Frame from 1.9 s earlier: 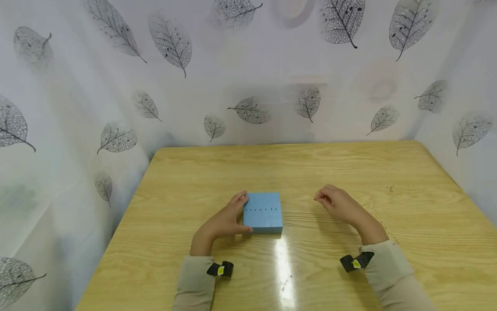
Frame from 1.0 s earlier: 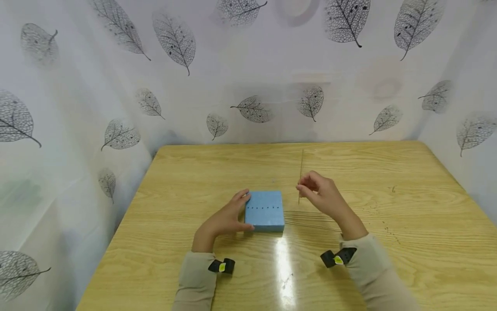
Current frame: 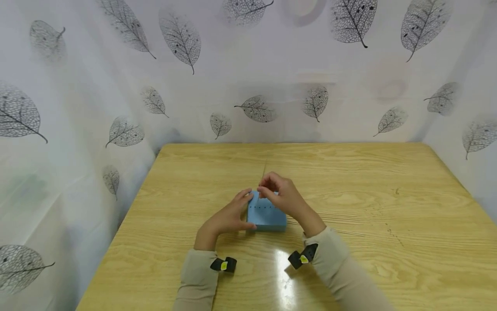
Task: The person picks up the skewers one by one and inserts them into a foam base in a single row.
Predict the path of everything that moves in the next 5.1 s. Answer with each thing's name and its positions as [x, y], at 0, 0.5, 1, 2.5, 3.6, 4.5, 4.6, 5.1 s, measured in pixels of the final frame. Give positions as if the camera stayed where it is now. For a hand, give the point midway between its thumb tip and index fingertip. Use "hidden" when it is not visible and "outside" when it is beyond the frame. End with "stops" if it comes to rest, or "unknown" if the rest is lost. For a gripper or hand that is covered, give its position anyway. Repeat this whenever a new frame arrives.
thin bamboo skewer: [262, 181] [255, 180] [253, 187] stops
right hand: [258, 190] [252, 193] [249, 199] [288, 197] [342, 200] [336, 212] stops

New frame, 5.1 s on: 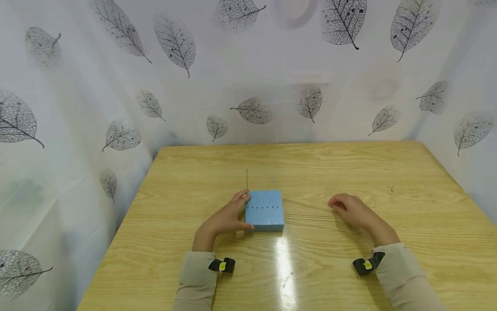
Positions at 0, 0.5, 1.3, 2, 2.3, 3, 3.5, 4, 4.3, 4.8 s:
thin bamboo skewer: [318, 206] [317, 198] [319, 169] [306, 165] [292, 168] [264, 173] [255, 180] [250, 186] stops
right hand: [331, 208] [331, 202] [314, 188] [296, 183] [283, 183] [258, 192] [252, 196] [250, 201] stops

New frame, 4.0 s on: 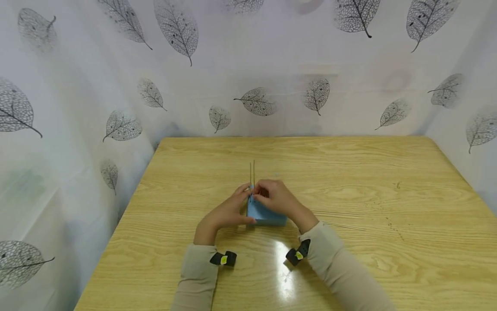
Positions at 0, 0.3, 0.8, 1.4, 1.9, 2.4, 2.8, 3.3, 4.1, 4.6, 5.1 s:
thin bamboo skewer: [321, 212] [321, 212] [321, 212] [321, 212] [321, 212] [321, 212] [321, 212] [321, 212] [323, 209] [322, 204] [327, 186]
right hand: [253, 197] [254, 199] [254, 200] [269, 197] [302, 197] [320, 198] [332, 198] [342, 203] [339, 210] [337, 205] [334, 198]

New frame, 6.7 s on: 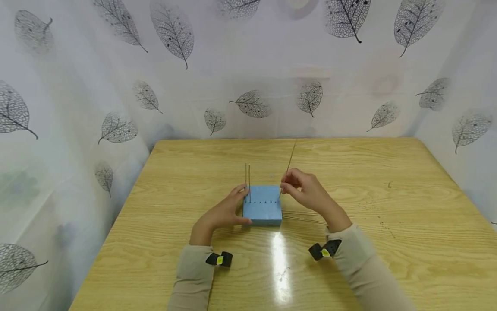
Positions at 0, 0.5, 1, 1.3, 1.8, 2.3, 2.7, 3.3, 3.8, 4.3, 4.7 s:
thin bamboo skewer: [287, 169] [272, 170] [262, 172] [258, 178] [255, 183] stops
right hand: [281, 186] [265, 189] [256, 191] [254, 193] [254, 198] [254, 200] [256, 197] [284, 195] [306, 196] [330, 198] [335, 203]

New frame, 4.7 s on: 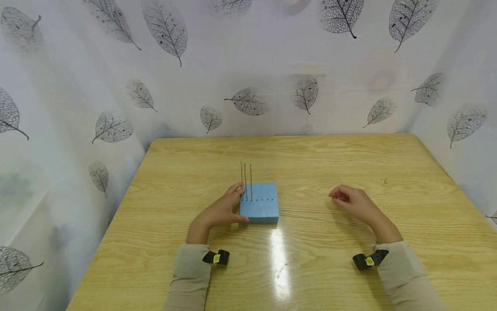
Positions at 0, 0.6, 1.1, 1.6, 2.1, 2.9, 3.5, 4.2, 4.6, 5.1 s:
thin bamboo skewer: [313, 210] [313, 211] [312, 205] [315, 192] [318, 170] [295, 165] [274, 172] [260, 175] [257, 180] [257, 182]
right hand: [332, 199] [327, 207] [327, 206] [329, 198] [319, 187] [287, 181] [267, 187] [256, 191] [256, 195] [255, 198]

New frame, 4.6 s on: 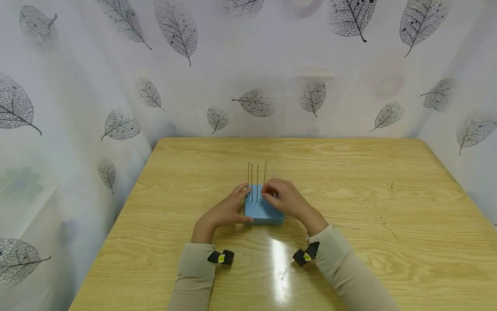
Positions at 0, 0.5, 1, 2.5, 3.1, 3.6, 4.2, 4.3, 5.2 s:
thin bamboo skewer: [318, 215] [318, 215] [318, 215] [318, 215] [318, 215] [319, 216] [317, 210] [317, 208] [316, 180]
right hand: [262, 196] [261, 199] [262, 199] [310, 199] [329, 208] [331, 214] [330, 213] [330, 212] [319, 191]

